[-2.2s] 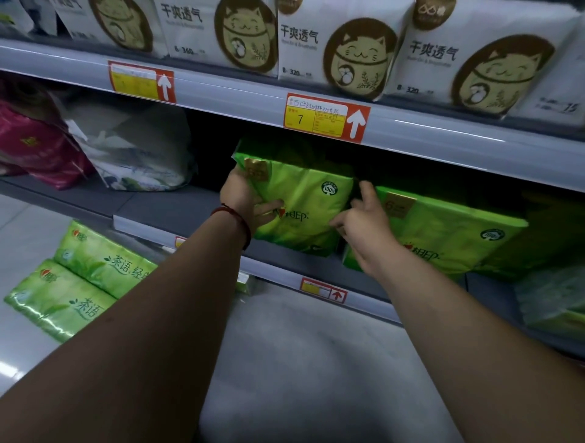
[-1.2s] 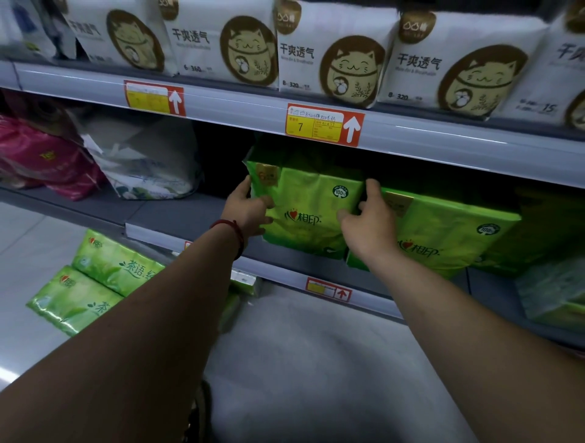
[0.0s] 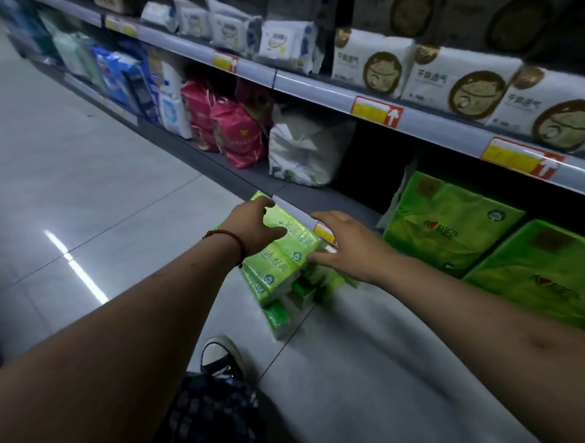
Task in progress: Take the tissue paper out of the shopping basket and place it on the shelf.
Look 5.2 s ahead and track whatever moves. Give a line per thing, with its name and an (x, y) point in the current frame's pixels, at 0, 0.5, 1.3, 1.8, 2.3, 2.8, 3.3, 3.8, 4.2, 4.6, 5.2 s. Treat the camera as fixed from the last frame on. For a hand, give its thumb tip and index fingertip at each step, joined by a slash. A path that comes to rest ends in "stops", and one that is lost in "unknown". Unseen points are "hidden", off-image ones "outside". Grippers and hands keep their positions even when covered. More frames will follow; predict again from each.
slim green tissue pack: (291, 228) (291, 228) (283, 225) (281, 229) (304, 232) (315, 199) (290, 178) (302, 181) (323, 199) (345, 210) (364, 206)
left hand: (287, 229)/(273, 202) (233, 248)/(217, 227) (294, 249)/(286, 237) (283, 249)/(281, 238) (252, 227)/(253, 225) (261, 183)/(264, 179) (289, 175)/(287, 174) (303, 193)/(298, 203) (316, 215)/(316, 213) (340, 216)/(329, 215) (351, 224)/(341, 213)
right hand: (306, 255)/(311, 210) (265, 273)/(272, 227) (303, 237)/(322, 223) (301, 236)/(313, 229) (347, 220)/(342, 215) (370, 188)/(367, 182) (337, 181)/(334, 189) (309, 196)/(303, 205) (328, 212)/(328, 219) (349, 217)/(349, 224) (355, 221)/(360, 232)

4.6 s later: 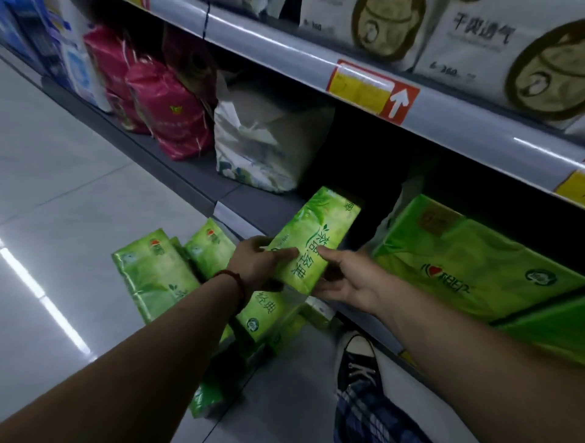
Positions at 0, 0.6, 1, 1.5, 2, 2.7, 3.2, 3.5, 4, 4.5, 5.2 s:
slim green tissue pack: (309, 239) (337, 229) (344, 225) (355, 229) (355, 229) (353, 234) stops
slim green tissue pack: (165, 285) (165, 285) (165, 285) (165, 285) (165, 285) (165, 285) (167, 304) (167, 287) (105, 211) (156, 246) (212, 245)
left hand: (299, 252)/(285, 245) (317, 255)/(304, 235) (324, 249)/(318, 228) (333, 254)/(339, 230) (325, 255)/(327, 232) (218, 247)/(220, 232) (141, 253)/(133, 274) (137, 244)/(136, 260) (14, 205)/(35, 197) (63, 249)/(109, 236) (147, 302)/(175, 274)
right hand: (314, 250)/(313, 257) (323, 250)/(329, 262) (345, 239)/(353, 252) (350, 253)/(361, 253) (345, 258)/(356, 247) (253, 271)/(260, 271) (175, 300)/(201, 288) (178, 298)/(199, 267) (222, 248)/(228, 238) (259, 227)/(255, 229) (223, 257)/(228, 253)

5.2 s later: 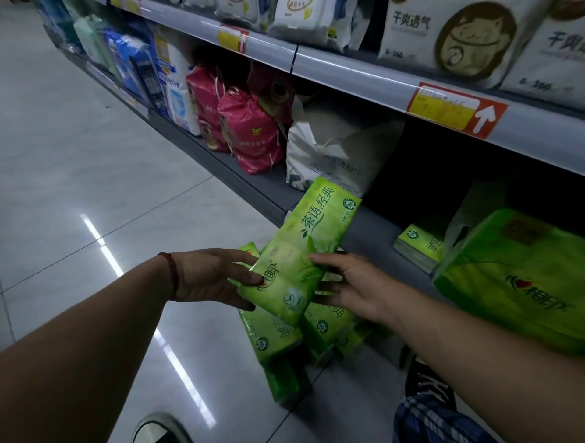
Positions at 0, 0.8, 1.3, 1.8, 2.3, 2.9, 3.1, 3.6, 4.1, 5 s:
slim green tissue pack: (302, 249) (362, 229) (370, 233) (385, 220) (390, 220) stops
slim green tissue pack: (327, 318) (327, 318) (327, 318) (327, 318) (327, 318) (308, 282) (307, 283) (316, 256) (349, 222) (272, 252)
left hand: (257, 293)/(266, 273) (337, 246)/(335, 248) (344, 246)/(337, 243) (365, 248)/(357, 227) (374, 246)/(368, 218) (291, 246)/(275, 235) (287, 247)/(273, 237) (290, 217)/(272, 213) (258, 167)/(247, 168) (113, 213)/(163, 203)
right hand: (307, 260)/(308, 258) (357, 243)/(357, 243) (370, 245)/(385, 251) (378, 244)/(381, 232) (394, 233)/(408, 233) (308, 281)/(323, 269) (307, 291)/(324, 268) (325, 266)/(328, 245) (370, 226)/(369, 172) (446, 219)/(425, 207)

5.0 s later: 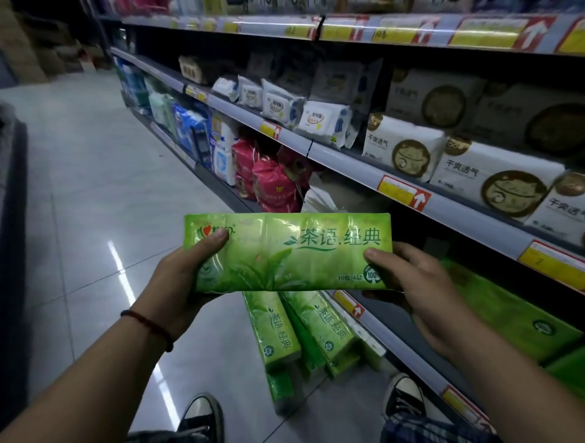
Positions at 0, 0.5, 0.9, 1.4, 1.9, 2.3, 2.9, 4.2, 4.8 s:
slim green tissue pack: (288, 252) (284, 234) (243, 244) (283, 250) (302, 259) (326, 271) (357, 276) (409, 274) (409, 277)
left hand: (226, 235)/(236, 233) (227, 222)/(238, 217) (234, 224)/(239, 222) (275, 252)/(276, 256) (292, 278)/(288, 275) (296, 301)/(297, 289) (332, 294)/(330, 287) (388, 296)/(392, 273) (281, 284)/(277, 274)
right hand: (369, 252)/(364, 246) (356, 241)/(348, 240) (319, 259)/(335, 243) (303, 267)/(298, 272) (316, 263)/(307, 272) (340, 266)/(328, 282) (355, 287)/(355, 290) (412, 283)/(396, 284) (329, 308)/(327, 308)

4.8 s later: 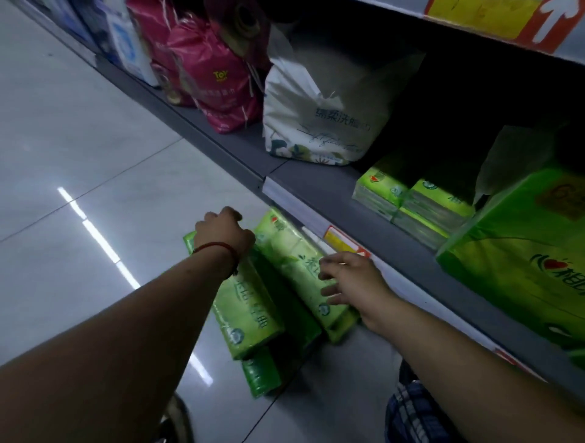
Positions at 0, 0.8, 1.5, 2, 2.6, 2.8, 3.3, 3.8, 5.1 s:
slim green tissue pack: (239, 301) (196, 273) hidden hidden hidden hidden hidden (284, 217) (378, 185)
left hand: (244, 235)/(238, 218) (214, 281)/(211, 280) outside outside outside outside outside/(25, 194) (183, 303)/(204, 277) (355, 210)/(333, 203)
right hand: (322, 265)/(320, 266) (238, 282)/(250, 259) (151, 130)/(218, 130) (324, 80)/(308, 94) (324, 71)/(310, 100) (338, 63)/(322, 94) (229, 141)/(251, 151) (312, 226)/(311, 224) (374, 196)/(368, 213)

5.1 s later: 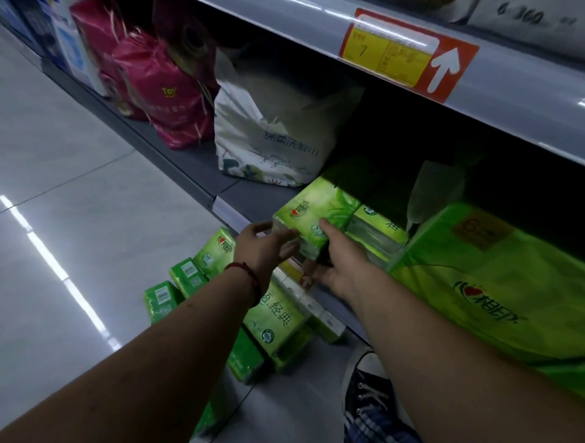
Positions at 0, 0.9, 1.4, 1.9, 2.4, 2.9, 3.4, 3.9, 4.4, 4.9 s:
slim green tissue pack: (317, 210) (335, 191) (335, 198) (335, 198) (335, 198) hidden hidden hidden hidden hidden
slim green tissue pack: (169, 315) (169, 315) (171, 363) (165, 361) (5, 312) hidden hidden hidden hidden hidden
left hand: (295, 235)/(276, 227) (286, 237)/(295, 217) (178, 326)/(136, 328) (186, 340)/(170, 347) (3, 306)/(31, 287) unknown
right hand: (314, 221)/(310, 236) (334, 209)/(330, 224) (195, 336)/(204, 324) (182, 370)/(186, 351) (121, 317)/(172, 302) (171, 93)/(198, 105) (223, 136)/(266, 141) (210, 230)/(199, 193) (284, 149)/(273, 134) (182, 199)/(191, 198)

